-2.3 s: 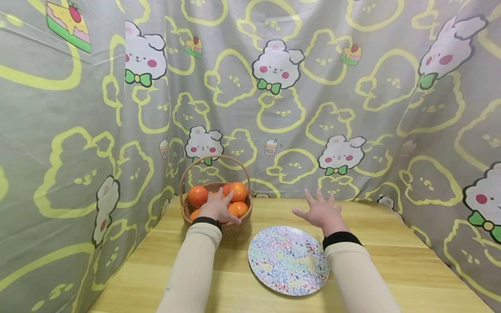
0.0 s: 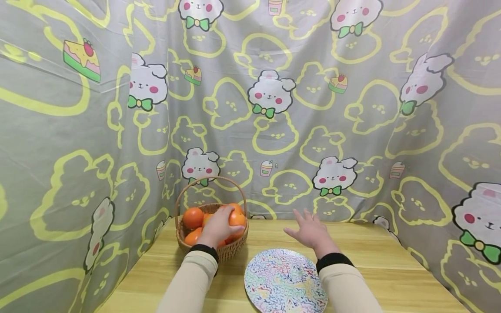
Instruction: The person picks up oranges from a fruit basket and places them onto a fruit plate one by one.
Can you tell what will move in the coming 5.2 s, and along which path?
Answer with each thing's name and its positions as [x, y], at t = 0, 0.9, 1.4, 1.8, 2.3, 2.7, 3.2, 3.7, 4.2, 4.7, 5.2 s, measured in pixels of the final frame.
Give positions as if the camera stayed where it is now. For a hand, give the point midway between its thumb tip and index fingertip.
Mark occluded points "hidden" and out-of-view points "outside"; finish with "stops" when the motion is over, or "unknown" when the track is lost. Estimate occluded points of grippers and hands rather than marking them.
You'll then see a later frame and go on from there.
orange: [236, 220] [260, 223] [268, 226] [272, 230] [294, 233] [305, 243] [307, 253] stops
left hand: [244, 219] [270, 224] [277, 229] [278, 231] [257, 225] [248, 226] [246, 229] [246, 231] [247, 231] [241, 228] [223, 225]
right hand: [295, 219] [271, 217] [268, 226] [276, 228] [298, 231] [308, 243] [312, 253] [310, 258] [311, 253] [300, 236] [282, 230]

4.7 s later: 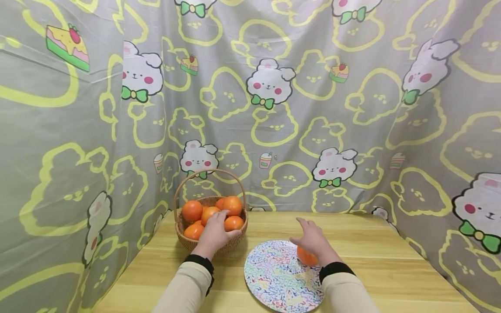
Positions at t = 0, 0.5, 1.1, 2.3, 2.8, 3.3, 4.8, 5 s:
orange: [194, 232] [194, 232] [194, 232] hidden hidden [197, 229] [200, 223] [201, 222]
left hand: [240, 222] [222, 219] [205, 220] unknown
right hand: [299, 229] [282, 223] [267, 221] stops

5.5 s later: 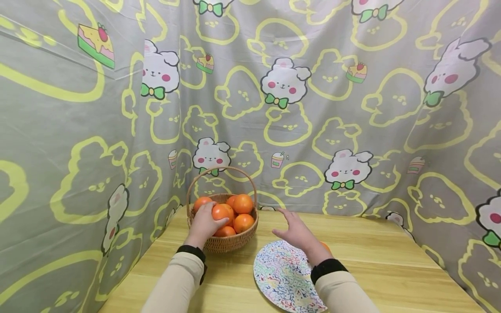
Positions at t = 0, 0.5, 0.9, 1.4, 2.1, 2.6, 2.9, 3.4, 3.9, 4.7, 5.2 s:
orange: [221, 215] [225, 215] [227, 220] [243, 222] [266, 227] [279, 230] [295, 232] [309, 241] [324, 263] [325, 274] [324, 274]
left hand: [227, 211] [231, 212] [235, 215] [250, 216] [273, 222] [279, 227] [272, 226] [266, 228] [274, 246] [283, 262] [284, 264]
right hand: [281, 220] [269, 214] [262, 215] [262, 214] [271, 219] [283, 223] [298, 226] [312, 237] [325, 259] [325, 274] [326, 275]

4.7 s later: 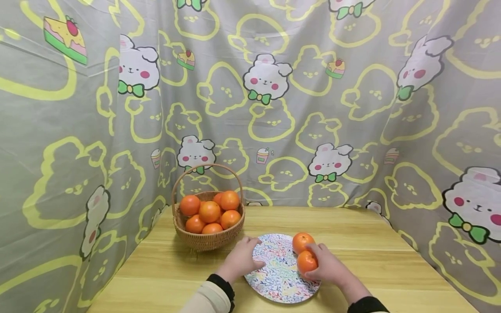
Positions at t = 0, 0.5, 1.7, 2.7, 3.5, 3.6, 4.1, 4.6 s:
left hand: [269, 255] [271, 257] [242, 224] [216, 213] [214, 209] [215, 209] [219, 208] [219, 208]
right hand: [310, 263] [311, 264] [285, 223] [251, 214] [243, 214] stops

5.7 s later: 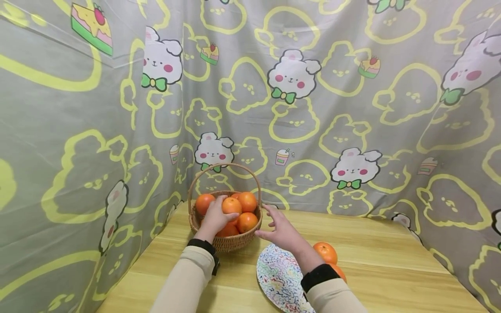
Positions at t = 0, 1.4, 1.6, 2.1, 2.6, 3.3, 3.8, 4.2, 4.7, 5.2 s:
orange: [231, 208] [262, 224] [264, 225] [275, 229] [299, 238] [293, 252] [290, 256] [288, 262] [288, 264] [290, 267]
left hand: [237, 205] [270, 221] [272, 221] [280, 224] [278, 227] [278, 230] [278, 238] [283, 260] [285, 263] [283, 258]
right hand: [264, 219] [267, 223] [269, 224] [279, 229] [301, 238] [295, 251] [291, 257] [290, 263] [289, 264] [290, 256]

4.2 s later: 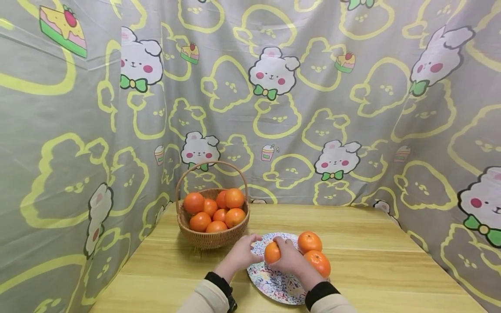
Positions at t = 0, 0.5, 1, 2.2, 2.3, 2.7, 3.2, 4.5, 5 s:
left hand: [269, 251] [271, 254] [269, 249] [242, 210] [237, 208] [226, 208] [224, 213] unknown
right hand: [276, 254] [276, 255] [276, 247] [275, 218] [274, 217] [270, 214] [263, 215] [246, 222] [247, 222]

